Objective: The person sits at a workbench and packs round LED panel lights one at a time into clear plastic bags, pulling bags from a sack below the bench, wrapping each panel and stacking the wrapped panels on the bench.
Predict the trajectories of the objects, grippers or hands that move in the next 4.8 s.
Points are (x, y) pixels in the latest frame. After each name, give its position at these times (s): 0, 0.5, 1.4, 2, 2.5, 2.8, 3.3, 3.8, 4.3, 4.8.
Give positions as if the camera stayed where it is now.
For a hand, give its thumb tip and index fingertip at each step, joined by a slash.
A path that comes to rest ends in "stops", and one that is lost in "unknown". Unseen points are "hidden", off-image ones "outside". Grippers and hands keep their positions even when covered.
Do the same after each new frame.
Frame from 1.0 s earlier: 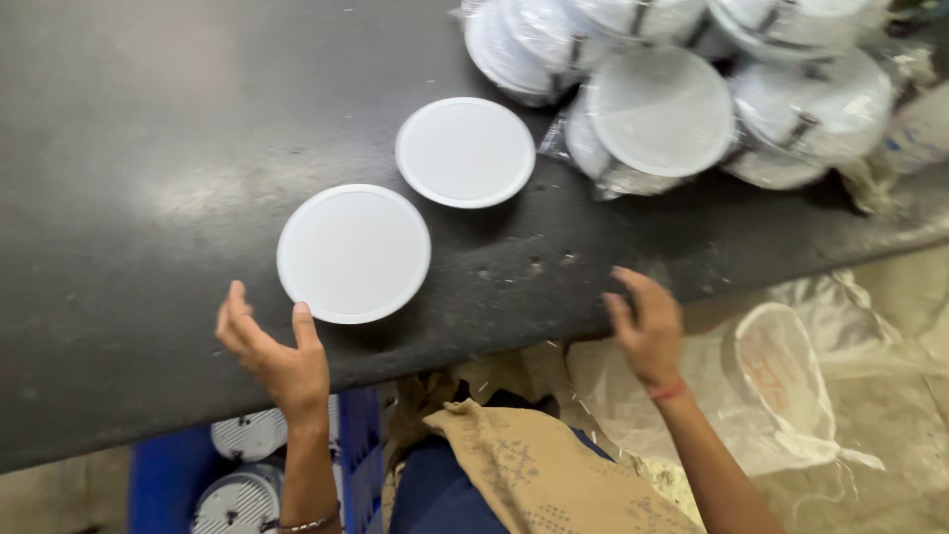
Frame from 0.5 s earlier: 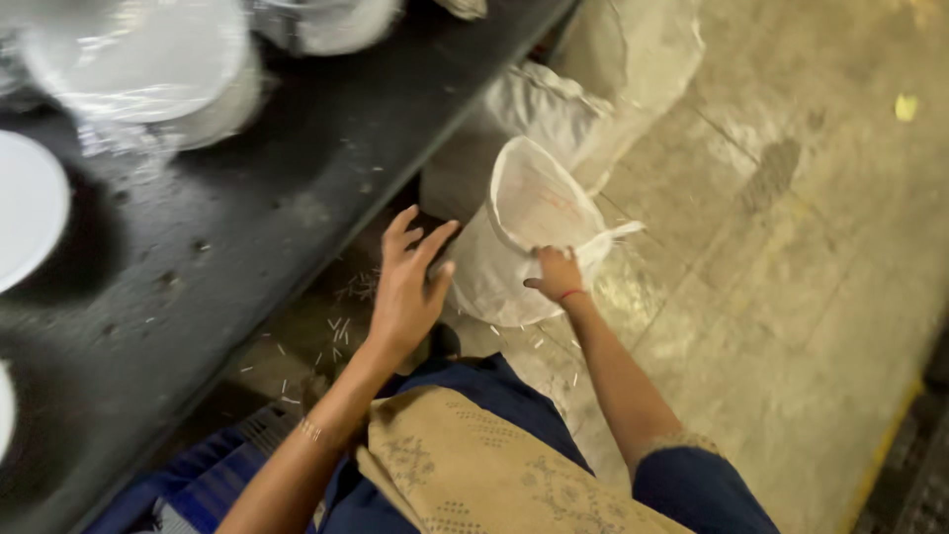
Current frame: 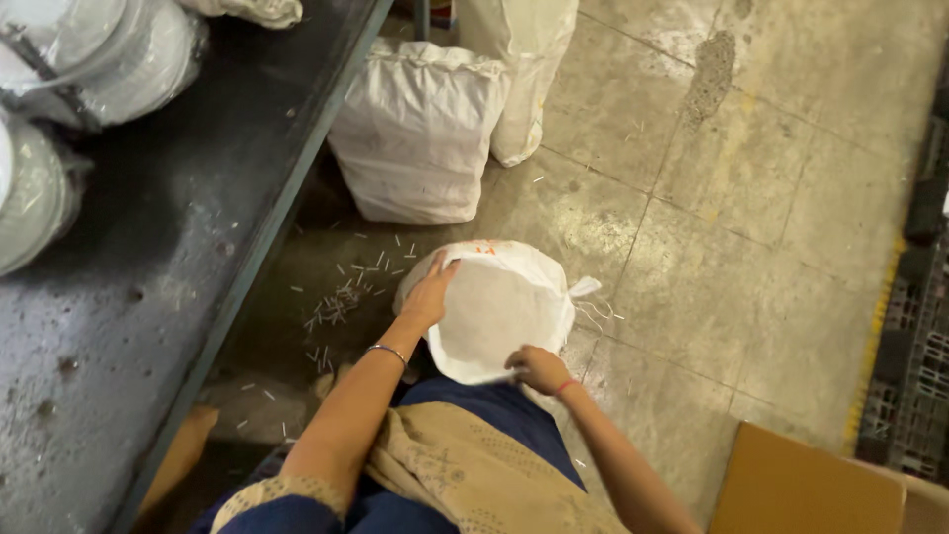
white woven sack with orange print: (489, 309) (550, 331) (459, 214) (459, 214) (459, 214) hidden hidden hidden hidden hidden
clear plastic bag: hidden hidden (446, 128) (188, 245) outside outside outside outside outside outside
left hand: (440, 296)/(462, 261) (517, 331)/(527, 257) (393, 204)/(303, 151) (94, 312)/(37, 254) outside outside outside outside outside outside
right hand: (503, 374)/(502, 366) (522, 305)/(553, 294) (469, 112)/(460, 114) (251, 163)/(233, 171) outside outside outside outside outside outside

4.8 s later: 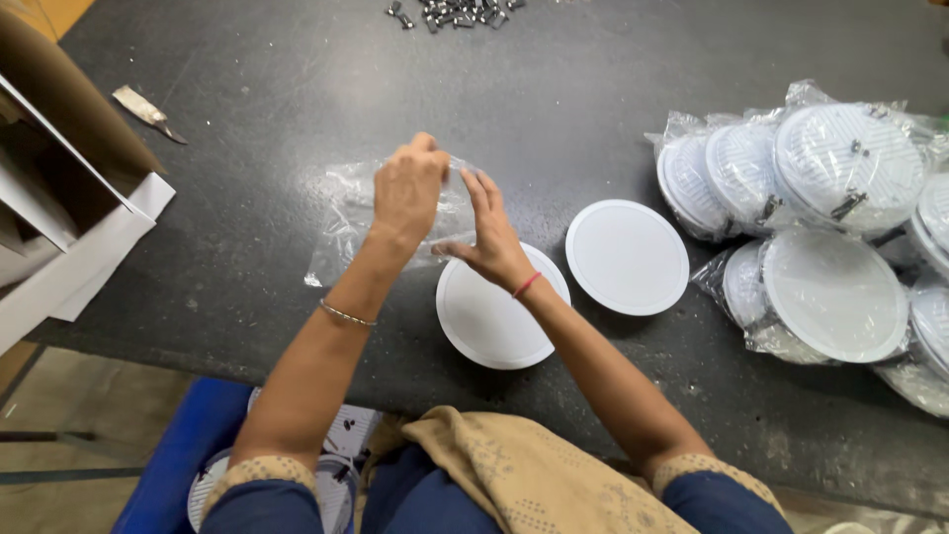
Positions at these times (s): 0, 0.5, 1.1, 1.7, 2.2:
clear plastic bag: (383, 220) (349, 212) (382, 229) (406, 253) (487, 267)
round white LED panel light: (501, 306) (500, 302) (561, 301) (518, 318) (524, 293)
left hand: (431, 169)/(436, 161) (394, 182)/(401, 172) (430, 248)/(464, 192) (504, 318)/(533, 264) (543, 350)/(602, 298)
right hand: (433, 249)/(462, 168) (552, 364)/(519, 313) (639, 291)/(617, 290) (586, 316)/(570, 313) (583, 311)/(567, 306)

